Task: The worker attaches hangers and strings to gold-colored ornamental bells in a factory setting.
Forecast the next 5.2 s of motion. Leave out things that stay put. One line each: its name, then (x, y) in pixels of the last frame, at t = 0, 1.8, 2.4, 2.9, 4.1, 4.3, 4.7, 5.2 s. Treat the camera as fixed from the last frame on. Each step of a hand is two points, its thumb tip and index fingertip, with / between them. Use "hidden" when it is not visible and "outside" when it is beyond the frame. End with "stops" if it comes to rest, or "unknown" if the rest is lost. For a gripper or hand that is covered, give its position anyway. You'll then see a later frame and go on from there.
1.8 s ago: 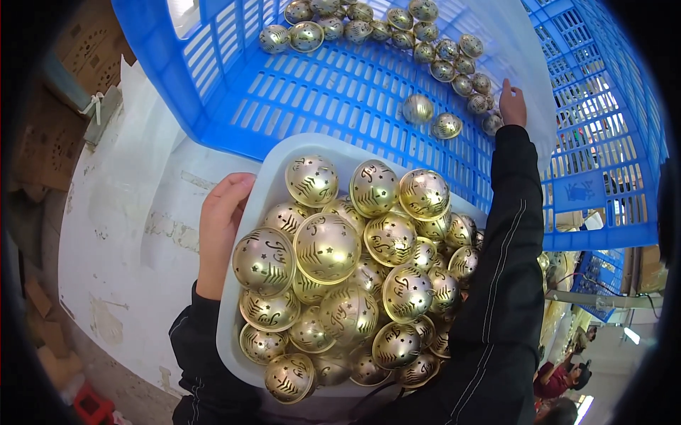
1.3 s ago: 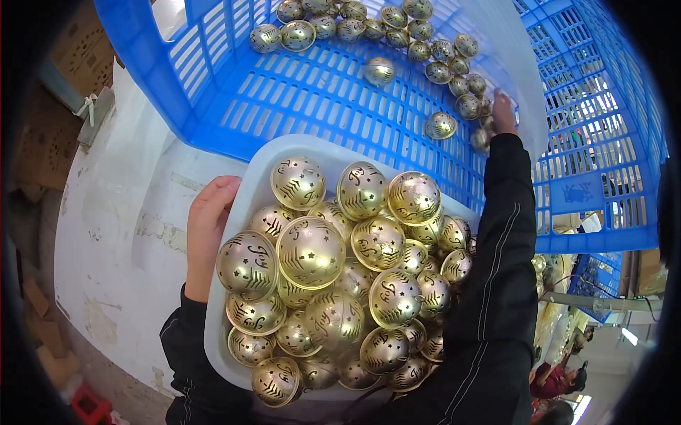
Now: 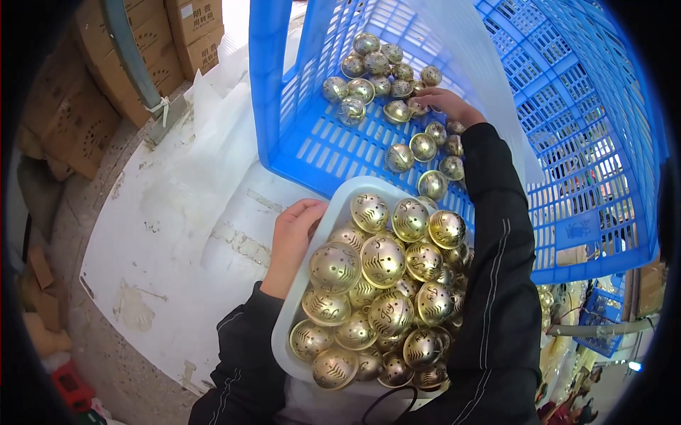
gold ornamental bell: hidden (454, 350) (463, 358) (403, 394) (394, 398) stops
sheer pale gold ribbon: hidden hidden hidden (444, 388) (411, 415) (409, 414) (419, 415) (417, 407)
left hand: (318, 205)/(327, 205) (263, 344)/(263, 348) (457, 396)/(480, 394) (412, 406)/(425, 397) (407, 418)/(421, 399) (405, 414)/(416, 399) stops
right hand: (416, 103)/(418, 97) (414, 407)/(416, 407) (417, 412)/(420, 414) (436, 400)/(439, 396) (415, 412)/(413, 409) (411, 412)/(410, 406) (413, 414)/(417, 408) (425, 406)/(425, 403)

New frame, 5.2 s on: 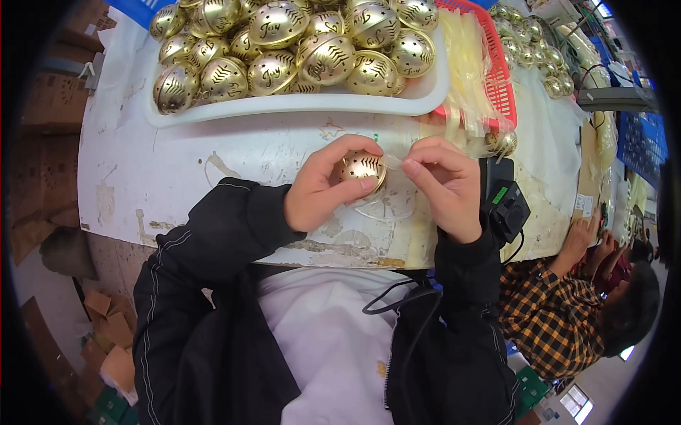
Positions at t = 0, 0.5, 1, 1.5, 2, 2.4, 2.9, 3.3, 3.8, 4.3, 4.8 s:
gold ornamental bell: (362, 172) (361, 165) (359, 173) (353, 169) (352, 158) (344, 150) (342, 143) (338, 143) (331, 143) (361, 154) (373, 159)
sheer pale gold ribbon: (392, 170) (389, 176) (394, 192) (383, 184) (380, 175) (369, 175) (367, 157) (365, 153) (360, 155) (384, 166) (379, 177)
left hand: (369, 182)/(380, 155) (374, 178)/(389, 173) (374, 187)/(379, 192) (369, 178)/(374, 186) (363, 168)/(370, 173) (355, 168)/(364, 167) (359, 157)/(369, 152) (355, 154)/(362, 149) (352, 153)/(358, 149) (373, 187)/(366, 130) (365, 194)/(385, 140)
right hand: (406, 168)/(403, 162) (397, 177)/(399, 169) (484, 130)/(486, 127) (532, 187)/(521, 210) (424, 182)/(430, 172) (468, 172)/(470, 159) (367, 170)/(371, 144) (377, 157)/(374, 150) (373, 160)/(373, 151) (390, 165)/(391, 159) (389, 177)/(385, 167)

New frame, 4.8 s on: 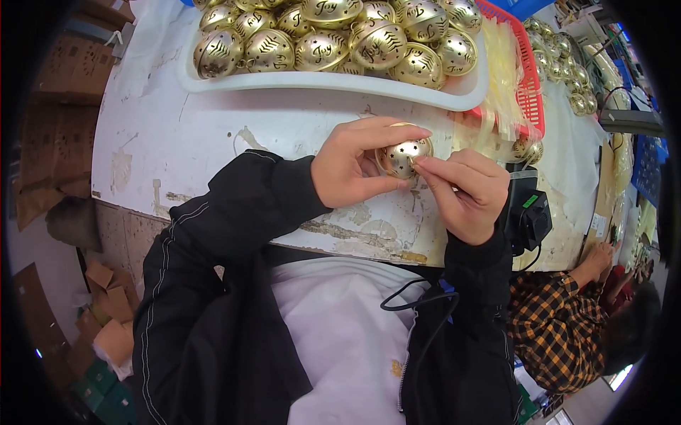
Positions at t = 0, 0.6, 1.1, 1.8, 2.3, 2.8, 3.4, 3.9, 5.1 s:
gold ornamental bell: (404, 152) (400, 160) (388, 159) (394, 160) (397, 161) (388, 163) (383, 151) (377, 145) (360, 185)
sheer pale gold ribbon: (415, 167) (410, 171) (398, 173) (399, 174) (411, 163) (411, 155) (409, 157) (403, 159) (431, 154)
left hand: (397, 185)/(422, 133) (404, 177)/(422, 145) (392, 182)/(406, 156) (386, 174)/(411, 148) (395, 152)/(416, 144) (395, 152)/(410, 145) (399, 183)/(415, 150) (385, 155)/(403, 141) (426, 171)/(435, 141)
right hand: (424, 169)/(423, 158) (418, 175)/(413, 162) (404, 183)/(398, 160) (411, 174)/(409, 165) (414, 169)/(416, 155) (419, 164)/(420, 157) (410, 165)/(412, 158) (405, 166)/(401, 158) (436, 162)/(434, 154)

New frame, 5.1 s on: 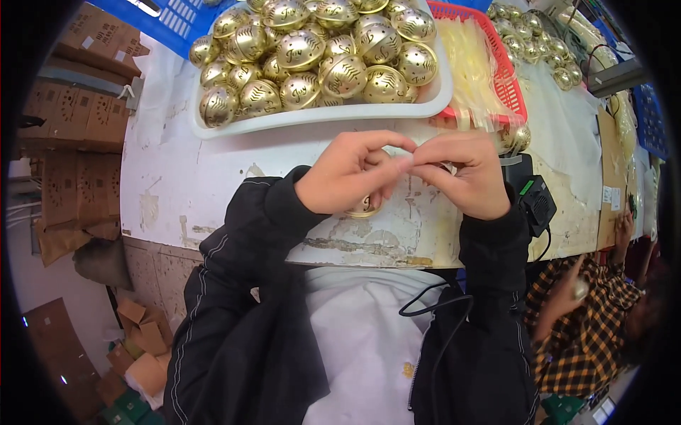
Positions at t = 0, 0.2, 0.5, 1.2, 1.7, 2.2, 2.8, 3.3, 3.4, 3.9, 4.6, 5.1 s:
gold ornamental bell: (362, 202) (419, 251) stops
sheer pale gold ribbon: (411, 161) (408, 161) (408, 161) (385, 131) (383, 149) (420, 163) (464, 182) (445, 217) (450, 220) (452, 235) (407, 226) (383, 207)
left hand: (407, 178)/(415, 149) (401, 166)/(406, 169) (395, 158)/(400, 162) (372, 141)/(379, 138) (367, 168)/(366, 172) (366, 151)/(382, 155) (404, 192)/(406, 194) (434, 222)/(439, 215) (436, 224)/(442, 218) (439, 242)/(442, 234) (386, 227)/(394, 221) (366, 193)/(380, 212)
right hand: (416, 168)/(412, 161) (421, 162)/(418, 157) (422, 161)/(419, 153) (457, 130)/(461, 112) (395, 165)/(401, 134) (397, 156)/(394, 138) (456, 184)/(461, 158) (457, 228)/(453, 207) (450, 233)/(452, 210) (456, 239)/(456, 231) (431, 230)/(431, 222) (385, 269)/(396, 260)

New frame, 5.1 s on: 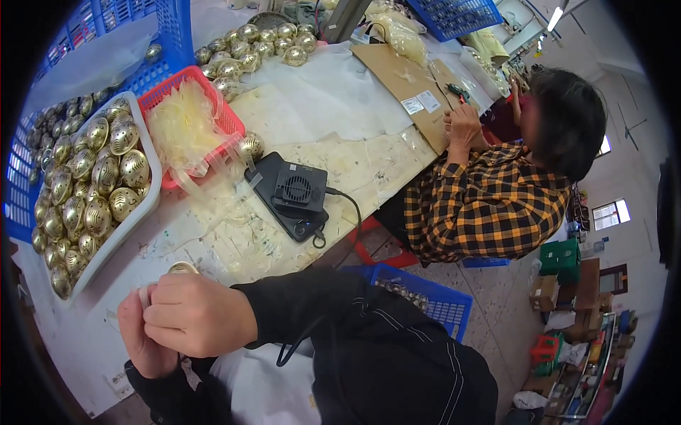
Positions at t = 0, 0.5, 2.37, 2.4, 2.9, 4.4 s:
gold ornamental bell: (183, 275) (183, 275) (197, 301) (197, 301) (206, 276) (188, 284)
sheer pale gold ribbon: (145, 294) (172, 291) (178, 301) (178, 302) (204, 316) (192, 302)
left hand: (138, 291)/(155, 297) (169, 292)/(170, 290) (164, 304)/(165, 306) (165, 304)/(164, 308) (205, 319)/(179, 310) (194, 307)/(166, 315)
right hand: (172, 335)/(167, 325) (204, 310)/(188, 299) (200, 313)/(192, 307) (201, 311)/(192, 305) (214, 290)/(195, 280) (205, 300)/(197, 295)

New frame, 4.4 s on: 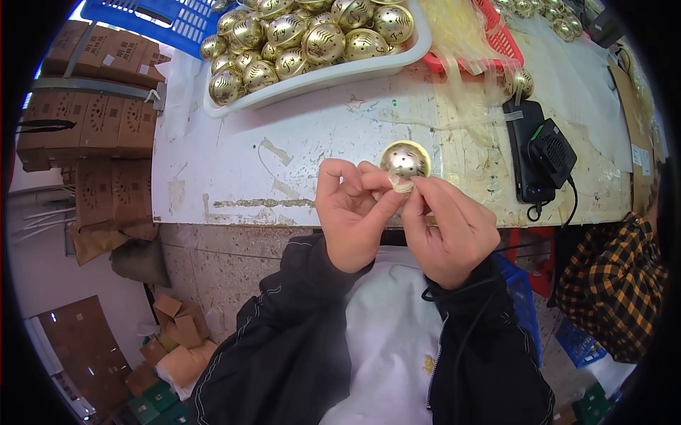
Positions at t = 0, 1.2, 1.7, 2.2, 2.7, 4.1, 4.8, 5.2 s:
gold ornamental bell: (405, 164) (399, 163) (399, 185) (413, 181) (423, 174) (523, 14) stops
sheer pale gold ribbon: (401, 184) (404, 177) (403, 202) (412, 209) (412, 198) hidden hidden hidden
gold ornamental bell: (518, 84) (518, 84) (518, 84) (518, 84) (518, 84) (518, 84) (544, 75) (541, 76)
left hand: (395, 191)/(355, 178) (395, 187)/(377, 166) (392, 210)/(384, 185) (400, 241)/(413, 212) (373, 198)/(398, 229) (325, 149)/(332, 170) (329, 147)/(335, 167) (329, 144)/(336, 163)
right hand: (418, 191)/(419, 181) (420, 192)/(422, 187) (416, 197)/(404, 174) (427, 185)/(420, 175) (432, 176)/(429, 166) (540, 26)/(541, 24) (541, 97)/(538, 61) (541, 95)/(540, 63)

